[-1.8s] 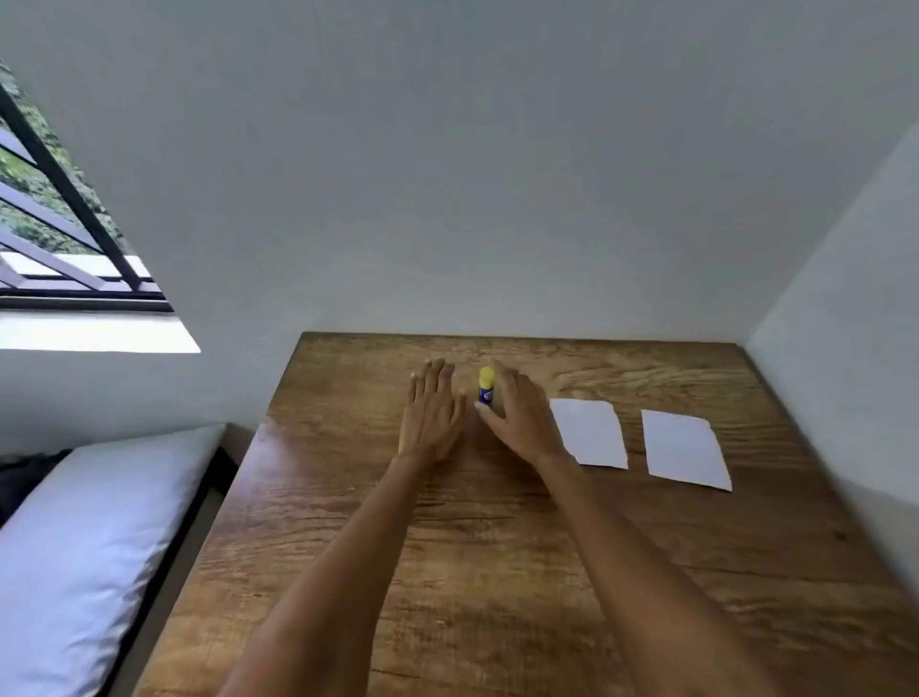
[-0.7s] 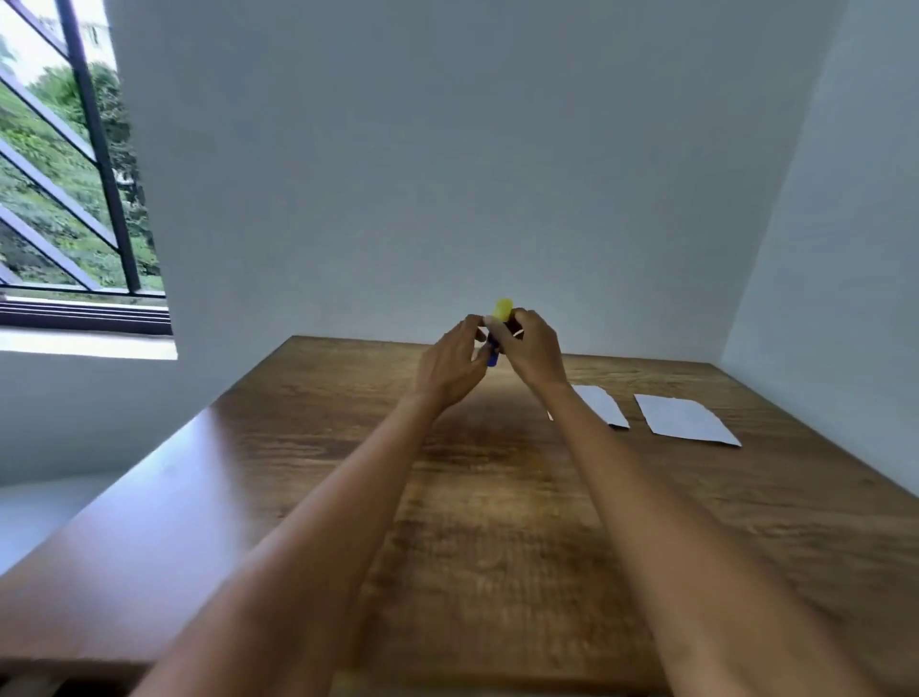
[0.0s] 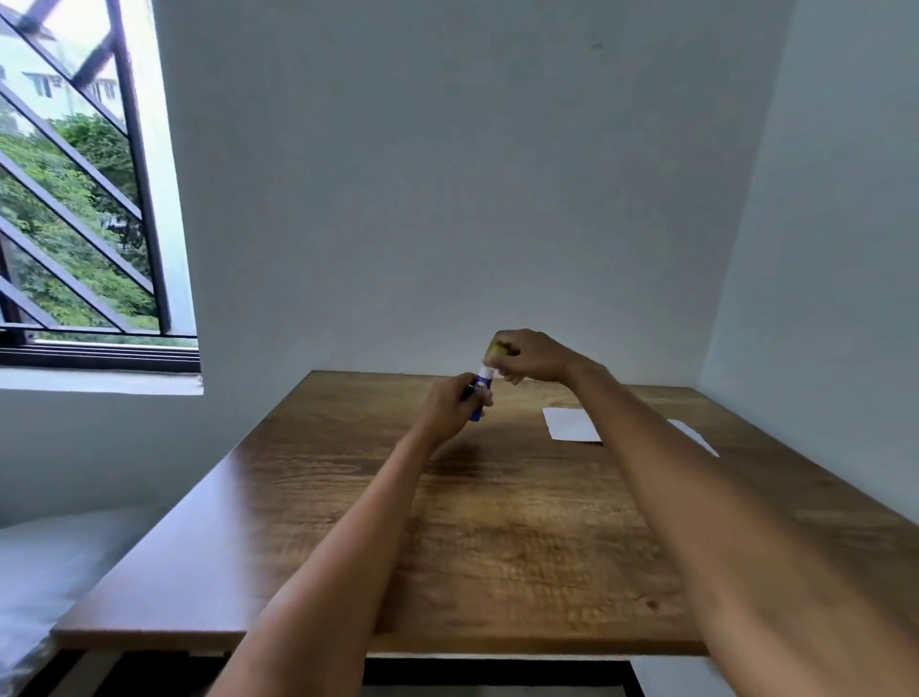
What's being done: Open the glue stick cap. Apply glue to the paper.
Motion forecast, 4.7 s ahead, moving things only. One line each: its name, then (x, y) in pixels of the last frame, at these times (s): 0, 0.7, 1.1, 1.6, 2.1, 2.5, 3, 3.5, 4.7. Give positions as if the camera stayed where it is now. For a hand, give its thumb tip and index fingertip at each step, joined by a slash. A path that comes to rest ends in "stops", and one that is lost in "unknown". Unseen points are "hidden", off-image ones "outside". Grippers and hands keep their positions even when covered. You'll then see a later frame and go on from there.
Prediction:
blue glue stick: (481, 392) (459, 378) (449, 358) (453, 338) (468, 343) (473, 342) (467, 343) (460, 342) (454, 342)
yellow cap: (498, 348) (497, 404) (490, 413) stops
left hand: (482, 387)/(486, 393) (467, 385)/(463, 375) (461, 365)/(454, 353) (459, 342)/(456, 331) (471, 343)/(467, 327) (476, 344)/(476, 332) (471, 344)/(472, 336) (465, 340)/(464, 331) (459, 341)/(460, 335)
right hand: (485, 360)/(489, 361) (491, 414)/(490, 403) (497, 358)/(490, 366) (468, 352)/(453, 343) (478, 347)/(456, 344) (486, 344)/(459, 344) (480, 349)/(459, 348) (477, 349)/(455, 352) (470, 350)/(446, 363)

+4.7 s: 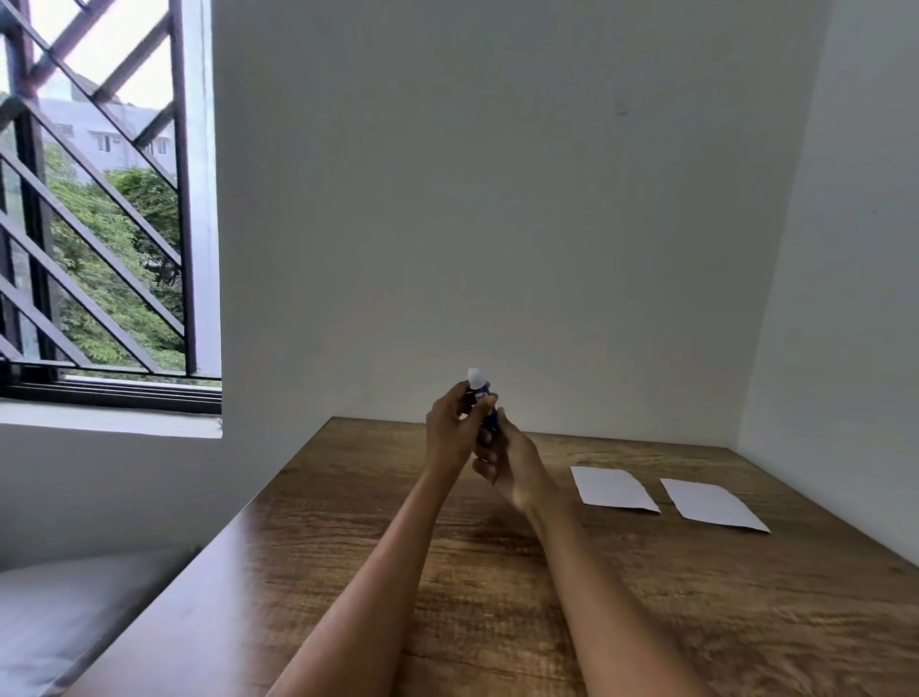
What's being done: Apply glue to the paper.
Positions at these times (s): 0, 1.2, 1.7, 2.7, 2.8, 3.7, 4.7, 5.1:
blue glue stick: (482, 397) (475, 397) (480, 395) (462, 439) (463, 439) (464, 447) stops
white paper sheet: (615, 489) (615, 489) (615, 489) (615, 489) (615, 489) (615, 489) (613, 470) (569, 466)
left hand: (488, 396)/(489, 390) (481, 394)/(489, 388) (483, 397)/(489, 387) (468, 450)/(463, 442) (466, 452)/(455, 435) (587, 465)/(570, 456) (581, 465)/(565, 457) (538, 455)/(511, 421)
right hand: (498, 406)/(473, 418) (494, 408)/(463, 423) (496, 407)/(472, 437) (469, 450)/(474, 445) (469, 453)/(475, 439) (637, 492)/(653, 485) (621, 467)/(625, 470) (596, 472)/(608, 481)

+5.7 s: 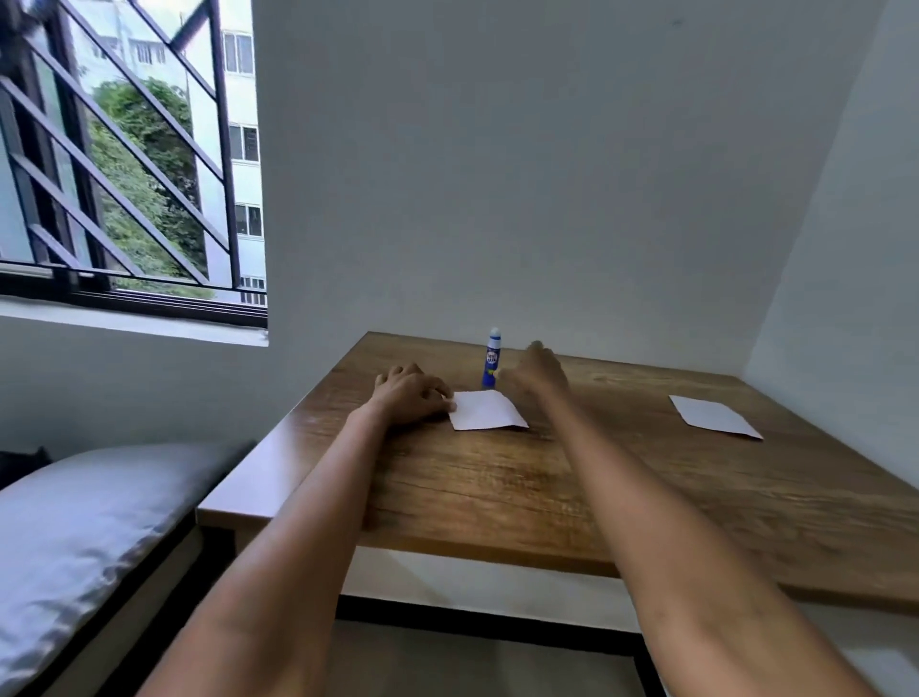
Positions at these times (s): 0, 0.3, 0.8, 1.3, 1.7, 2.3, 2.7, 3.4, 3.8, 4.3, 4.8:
blue glue stick: (491, 359) (489, 355) (489, 338) (467, 362) (476, 363) (519, 345) (511, 353) (515, 365) (542, 381) (541, 357) (526, 354)
left hand: (453, 401)/(451, 392) (461, 402)/(453, 394) (460, 385)/(449, 379) (449, 386)/(455, 388) (452, 389)/(452, 390) (468, 380)/(464, 363) (491, 405)/(484, 389) (490, 404)/(480, 388) (493, 405)/(480, 388) (485, 408)/(509, 399) (494, 391)/(486, 380)
right hand: (496, 374)/(524, 360) (475, 360)/(487, 365) (491, 328)/(500, 334) (454, 343)/(474, 360) (464, 346)/(484, 361) (512, 323)/(526, 338) (502, 335)/(517, 349) (503, 351)/(520, 363) (529, 363)/(544, 374) (533, 336)/(546, 351) (518, 335)/(530, 351)

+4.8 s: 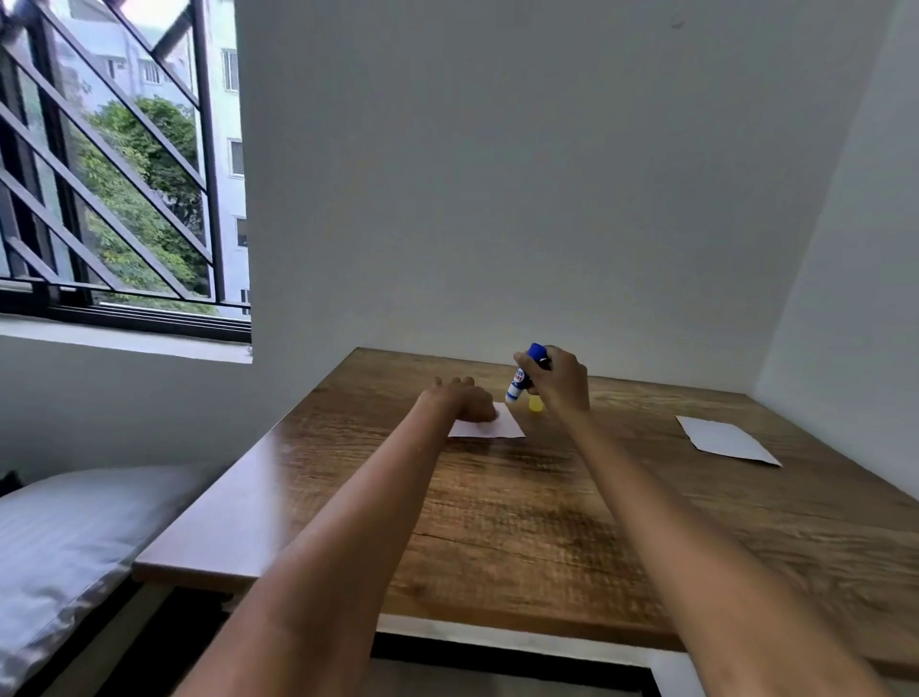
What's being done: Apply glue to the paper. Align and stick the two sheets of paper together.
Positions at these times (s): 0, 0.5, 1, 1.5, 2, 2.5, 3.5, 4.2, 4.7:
blue glue stick: (524, 374) (507, 376) (526, 398) (502, 395) (473, 402) (537, 400) (517, 361) (508, 369) (510, 361)
left hand: (489, 413)/(482, 400) (479, 422)/(483, 404) (480, 422)/(478, 404) (457, 410)/(458, 399) (451, 425)/(444, 404) (450, 428)/(444, 409) (500, 366)/(507, 367) (485, 343)/(504, 364) (608, 358)/(613, 354)
right hand: (515, 352)/(529, 369) (498, 358)/(512, 372) (516, 375)/(533, 389) (495, 366)/(510, 384) (465, 374)/(482, 391) (529, 377)/(544, 393) (515, 370)/(530, 368) (498, 376)/(507, 375) (604, 369)/(614, 366)

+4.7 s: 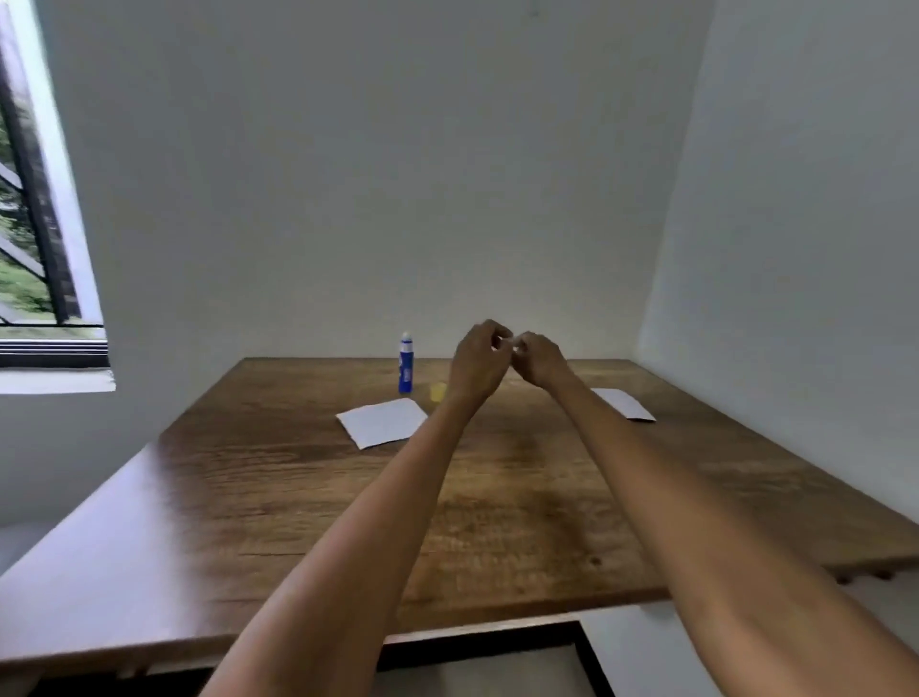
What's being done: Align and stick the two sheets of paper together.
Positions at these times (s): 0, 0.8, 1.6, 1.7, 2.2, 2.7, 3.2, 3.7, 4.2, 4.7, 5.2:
white paper sheet: (623, 404) (616, 380) (413, 355) (401, 360) (402, 404) (394, 383) (392, 405) (393, 411) (393, 414) (407, 383) (426, 358)
left hand: (502, 342)/(508, 338) (591, 394)/(587, 387) (371, 352)/(374, 351) (362, 356)/(362, 357) (385, 360)/(386, 359) (358, 372)/(353, 382) (357, 392)/(337, 401) (355, 402)/(336, 407) (356, 406)/(337, 408) (345, 406)/(332, 414) (368, 421)/(354, 403)
right hand: (503, 353)/(513, 349) (626, 399)/(629, 391) (460, 341)/(456, 345) (439, 333)/(432, 336) (414, 368)/(423, 371) (430, 389)/(433, 394) (425, 411)/(437, 412) (424, 416)/(435, 416) (426, 415)/(437, 415) (441, 400)/(446, 405) (452, 385)/(453, 389)

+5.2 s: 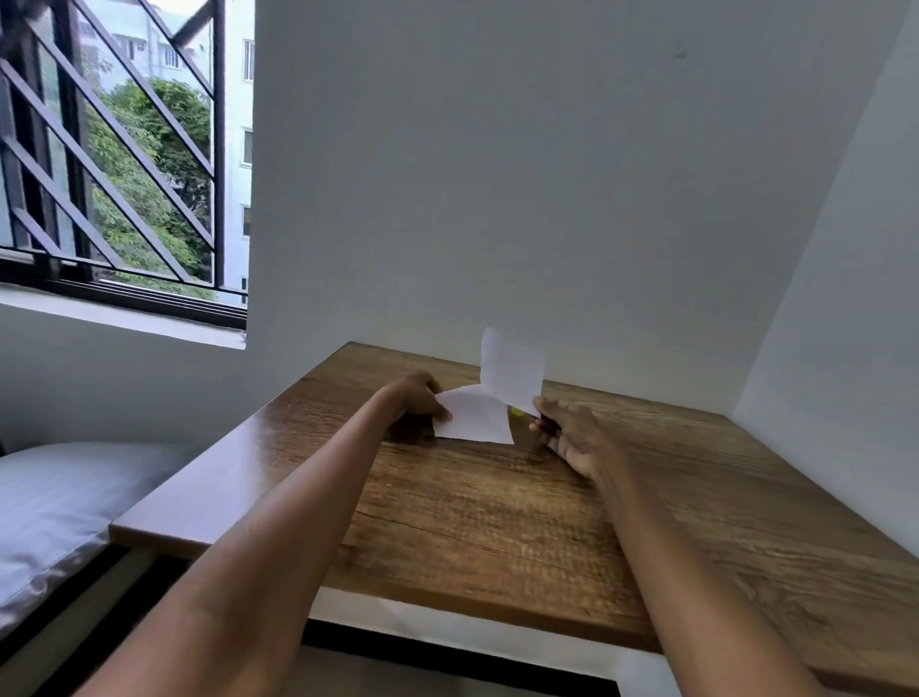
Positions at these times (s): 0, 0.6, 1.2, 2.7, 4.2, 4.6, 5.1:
white paper sheet: (471, 415) (437, 378) (421, 373) (416, 361) (398, 334) (397, 332) (401, 339)
white paper sheet: (513, 369) (502, 375) (479, 378) (476, 377) (486, 337) (461, 344) (457, 348)
left hand: (448, 417)/(438, 399) (436, 387)/(434, 373) (442, 378)/(438, 378) (437, 377)/(439, 377) (417, 363)/(422, 362) stops
right hand: (532, 400)/(533, 404) (524, 398)/(522, 401) (507, 391)/(505, 397) (507, 391)/(504, 393) (483, 375)/(503, 369) (456, 383)/(480, 375) (453, 388)/(475, 380)

